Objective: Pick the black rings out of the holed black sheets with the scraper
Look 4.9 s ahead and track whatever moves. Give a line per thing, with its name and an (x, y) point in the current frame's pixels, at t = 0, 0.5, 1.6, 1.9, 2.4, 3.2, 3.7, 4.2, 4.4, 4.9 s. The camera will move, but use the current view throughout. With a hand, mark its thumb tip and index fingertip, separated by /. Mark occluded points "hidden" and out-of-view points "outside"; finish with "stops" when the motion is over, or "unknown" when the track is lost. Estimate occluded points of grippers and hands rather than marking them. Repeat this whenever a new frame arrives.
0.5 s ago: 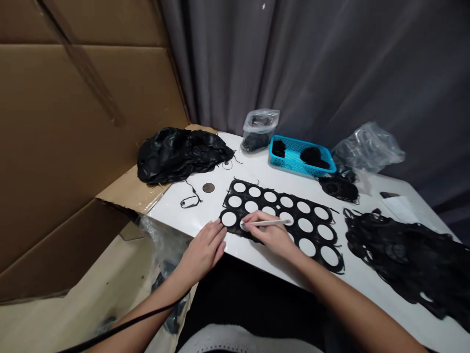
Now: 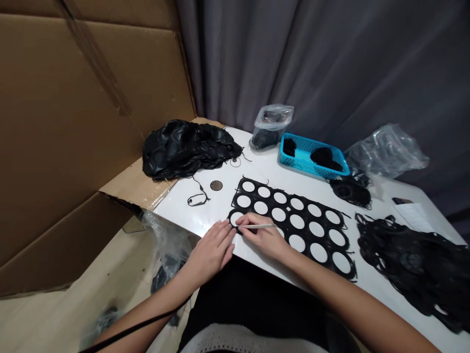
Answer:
white scraper: (256, 227) (293, 207) (308, 203) (302, 233) (300, 245) (332, 244) (326, 257) (329, 253) (328, 252) (332, 236)
small bunch of thin black rings: hidden (267, 208) (285, 197) (276, 232) (278, 232) (300, 238) hidden hidden hidden hidden
left hand: (233, 245)/(239, 230) (238, 243)/(243, 233) (253, 251)/(257, 240) (270, 254)/(275, 241) (270, 257)/(276, 244) (289, 263)/(296, 248) stops
right hand: (241, 229)/(240, 233) (274, 206)/(275, 211) (294, 199)/(293, 205) (285, 230)/(284, 236) (281, 242)/(282, 248) (308, 241)/(309, 248) (304, 250)/(305, 255) (306, 247)/(307, 255) (306, 246)/(308, 254) (326, 231)/(318, 232)

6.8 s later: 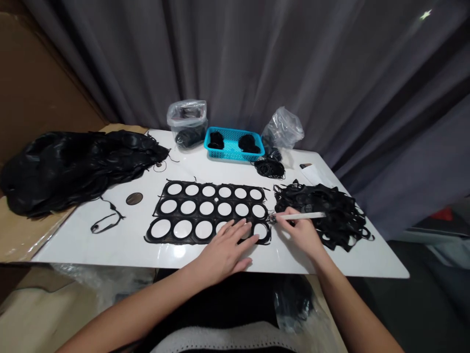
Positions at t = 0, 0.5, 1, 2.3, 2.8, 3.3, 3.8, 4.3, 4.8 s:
white scraper: (301, 216) (282, 236) (265, 256) (317, 225) (309, 214) (285, 235) (282, 237) (316, 214) (303, 202)
small bunch of thin black rings: (271, 218) (262, 231) (260, 229) (278, 217) (283, 217) (266, 226) (266, 227) (291, 210) (277, 205)
left hand: (247, 261)/(254, 241) (248, 257)/(256, 244) (248, 257)/(257, 245) (280, 214)/(284, 197) (272, 216)/(270, 210) (251, 255)/(256, 243) (248, 255)/(257, 244) (249, 257)/(259, 246) (268, 247)/(280, 237)
right hand: (277, 216)/(280, 223) (265, 237)/(265, 242) (266, 243)/(257, 240) (287, 213)/(290, 222) (294, 215)/(299, 221) (265, 237)/(269, 243) (264, 237)/(267, 243) (293, 211)/(292, 214) (283, 201)/(286, 202)

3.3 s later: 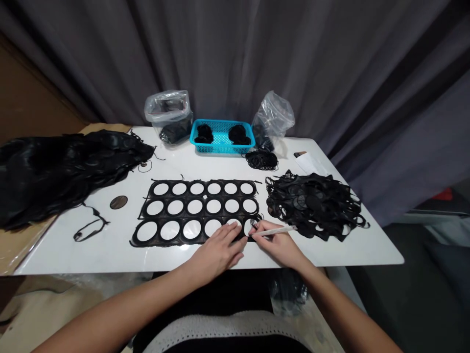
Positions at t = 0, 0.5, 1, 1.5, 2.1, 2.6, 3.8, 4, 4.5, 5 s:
white scraper: (275, 231) (272, 233) (307, 207) (293, 196) (282, 198) (268, 204) (262, 183) (262, 184) (266, 171) (245, 183)
small bunch of thin black rings: (256, 223) (255, 223) (281, 204) (266, 200) (261, 200) (249, 202) (244, 187) (244, 188) (259, 174) (229, 188)
left hand: (241, 252)/(246, 240) (238, 253)/(246, 241) (239, 255)/(248, 243) (256, 245)/(269, 234) (245, 200)/(251, 195) (242, 233)/(247, 217) (243, 217)/(246, 203) (244, 216)/(246, 202) (243, 217)/(246, 203) (229, 219)/(228, 202)
right hand: (254, 234)/(258, 240) (254, 234)/(257, 240) (283, 205)/(282, 208) (273, 196)/(276, 196) (266, 200)/(272, 202) (250, 209)/(254, 214) (246, 190)/(253, 194) (247, 190)/(253, 194) (267, 174)/(263, 176) (230, 190)/(237, 193)

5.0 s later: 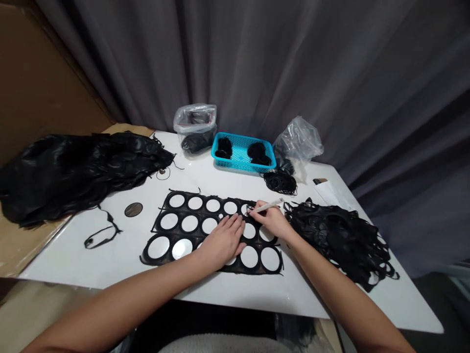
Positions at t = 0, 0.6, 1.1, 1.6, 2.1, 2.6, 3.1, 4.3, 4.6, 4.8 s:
white scraper: (267, 206) (270, 201) (263, 213) (265, 212) (265, 211) (292, 187) (270, 231) (291, 197) (259, 213) (247, 231)
small bunch of thin black rings: (249, 209) (255, 201) (246, 210) (246, 210) (245, 209) (277, 188) (248, 230) (278, 200) (238, 221) (227, 232)
left hand: (245, 242)/(245, 223) (245, 243)/(245, 225) (245, 243)/(246, 224) (245, 244)/(246, 224) (245, 243)/(247, 224) (244, 243)/(246, 224) (244, 263)/(247, 241) (241, 266)/(247, 244) (227, 263)/(228, 240) (224, 264)/(226, 242)
right hand: (251, 211)/(257, 216) (256, 205)/(261, 210) (249, 217)/(254, 222) (249, 215)/(255, 220) (248, 215)/(253, 220) (278, 188)/(277, 190) (252, 235)/(256, 240) (279, 199)/(279, 203) (243, 220)/(248, 226) (229, 236)/(234, 242)

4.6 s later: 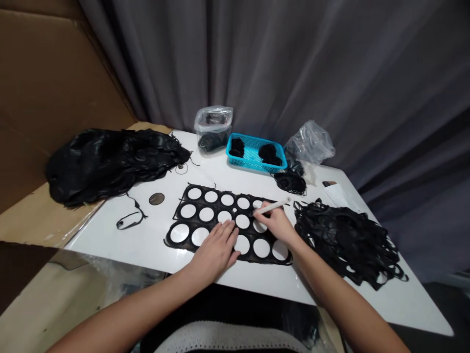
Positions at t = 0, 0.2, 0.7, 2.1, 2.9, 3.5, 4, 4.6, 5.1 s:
white scraper: (272, 207) (260, 222) (260, 227) (262, 227) (284, 190) (260, 204) (282, 180) (242, 199) (239, 197)
small bunch of thin black rings: (252, 213) (242, 222) (241, 222) hidden (271, 191) (241, 202) (269, 184) (225, 201) (232, 195)
left hand: (240, 251)/(242, 230) (238, 252)/(240, 232) (239, 252)/(240, 232) (222, 240)/(237, 231) (225, 242)/(235, 230) (237, 227)/(237, 211) (237, 228)/(237, 212) (221, 224)/(222, 209) (221, 225)/(222, 210)
right hand: (256, 213)/(261, 218) (244, 226)/(248, 231) (243, 228)/(247, 234) (245, 226)/(247, 233) (271, 191)/(271, 195) (246, 207)/(245, 211) (271, 182)/(270, 185) (228, 204)/(228, 208) (239, 196)/(236, 197)

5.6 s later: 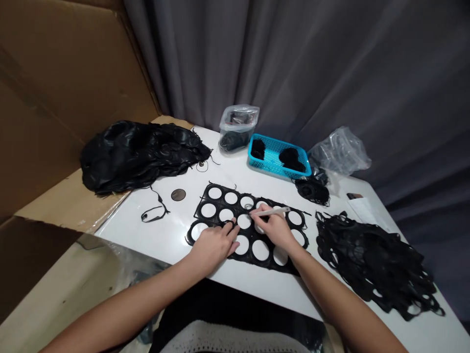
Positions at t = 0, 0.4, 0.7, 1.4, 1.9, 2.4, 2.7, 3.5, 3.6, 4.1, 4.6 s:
white scraper: (270, 212) (265, 226) (256, 241) (252, 216) (244, 227) (259, 188) (228, 210) (229, 192) (243, 174) (231, 193) (223, 209)
small bunch of thin black rings: (248, 208) (244, 222) (243, 222) (230, 215) (225, 220) (247, 188) (205, 215) (221, 188) (233, 175) (211, 196) (212, 196)
left hand: (236, 240)/(238, 227) (235, 244)/(238, 232) (235, 244)/(238, 231) (221, 241)/(223, 228) (221, 243)/(223, 229) (219, 244)/(222, 231) (203, 239)/(204, 226) (203, 241)/(205, 227) (203, 241)/(204, 227) (212, 219)/(211, 207) (211, 219)/(211, 206)
right hand: (253, 213)/(254, 218) (248, 228)/(248, 232) (245, 235)/(243, 240) (236, 219)/(238, 224) (229, 228)/(229, 233) (250, 189)/(250, 194) (213, 217)/(214, 221) (227, 192)/(223, 195) (235, 177)/(234, 182) (215, 200)/(216, 202) (214, 205)/(212, 209)

